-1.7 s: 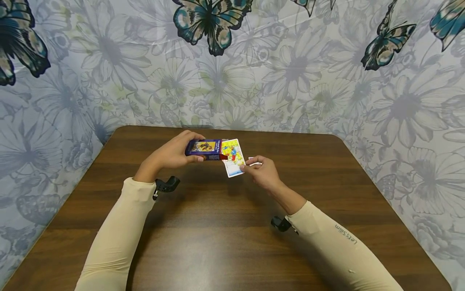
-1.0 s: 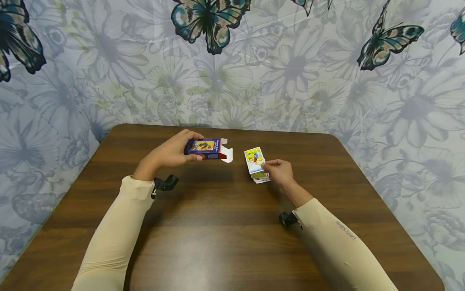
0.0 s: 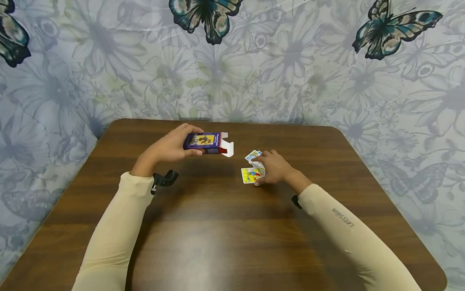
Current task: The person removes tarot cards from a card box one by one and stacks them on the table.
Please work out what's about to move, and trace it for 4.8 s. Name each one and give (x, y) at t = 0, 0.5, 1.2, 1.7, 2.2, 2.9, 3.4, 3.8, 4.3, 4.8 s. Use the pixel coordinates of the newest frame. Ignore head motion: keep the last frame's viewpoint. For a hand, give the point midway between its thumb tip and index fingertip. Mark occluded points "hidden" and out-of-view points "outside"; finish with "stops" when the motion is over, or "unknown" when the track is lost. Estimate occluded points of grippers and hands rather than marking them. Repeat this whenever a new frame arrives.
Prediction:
tarot card with yellow-green and pale blue art: (254, 175) (257, 162) (249, 161) (250, 164) (249, 170) stops
tarot card with yellow figure: hidden hidden hidden hidden hidden (229, 149) (232, 150) (236, 152) (238, 146) (233, 151)
right hand: (253, 171) (255, 156) (256, 152) (262, 156) (242, 141) (227, 139) (237, 145) (243, 147) (248, 149) (243, 157)

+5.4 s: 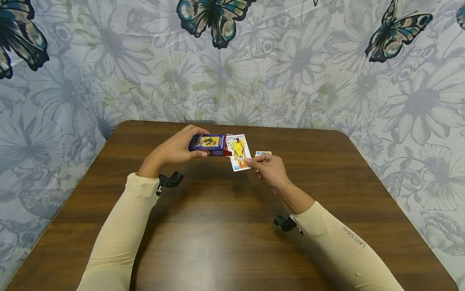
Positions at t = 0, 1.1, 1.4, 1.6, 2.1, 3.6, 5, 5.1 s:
tarot card with yellow figure: (240, 153) (264, 153) (265, 158) (266, 161) (266, 162) (263, 169) stops
tarot card with purple and blue art: hidden (232, 149) (232, 148) (233, 149) (235, 148) (238, 150) (243, 152) (244, 151)
right hand: (248, 163) (272, 159) (273, 162) (274, 166) (273, 170) (239, 141) (253, 152) (253, 153)

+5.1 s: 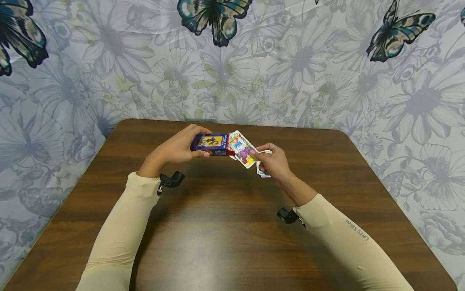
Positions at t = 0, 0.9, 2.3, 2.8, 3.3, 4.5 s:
tarot card with purple and blue art: (243, 150) (241, 149) (266, 161) stops
tarot card with red and yellow art: hidden hidden hidden hidden (235, 147) (245, 145)
right hand: (253, 152) (252, 157) (266, 160) (230, 139) (236, 141) (255, 149)

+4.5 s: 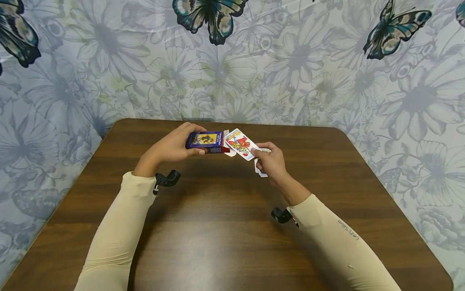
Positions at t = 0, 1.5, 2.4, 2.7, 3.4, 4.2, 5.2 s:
tarot card with red and yellow art: (243, 145) (242, 147) (253, 144) (260, 150) (263, 159) (265, 166) (265, 166)
right hand: (253, 148) (253, 150) (263, 149) (269, 153) (272, 165) (227, 138) (244, 145)

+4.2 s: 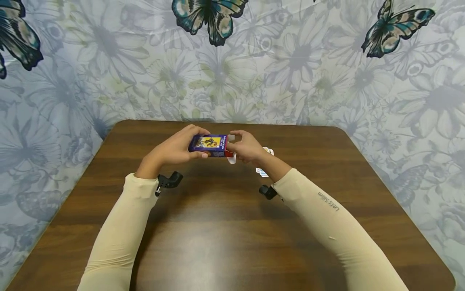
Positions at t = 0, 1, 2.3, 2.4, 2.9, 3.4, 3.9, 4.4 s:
tarot card with orange wheel: hidden (241, 153) (243, 149) (243, 150) (245, 148) (265, 155) (267, 160) (273, 163)
right hand: (227, 138) (244, 146) (249, 151) (249, 151) (251, 150) (269, 157) (273, 168) (255, 150)

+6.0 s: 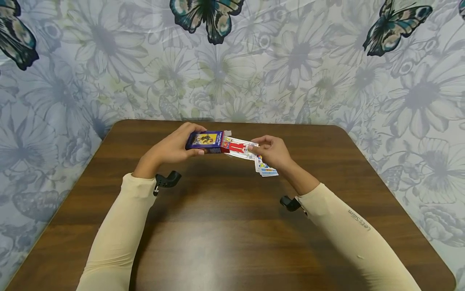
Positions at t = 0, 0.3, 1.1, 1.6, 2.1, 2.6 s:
tarot card with red-robed figure: (240, 149) (243, 145) (237, 146) (241, 147) (264, 155) (267, 158)
right hand: (250, 145) (254, 147) (246, 151) (253, 152) (274, 158) (275, 167)

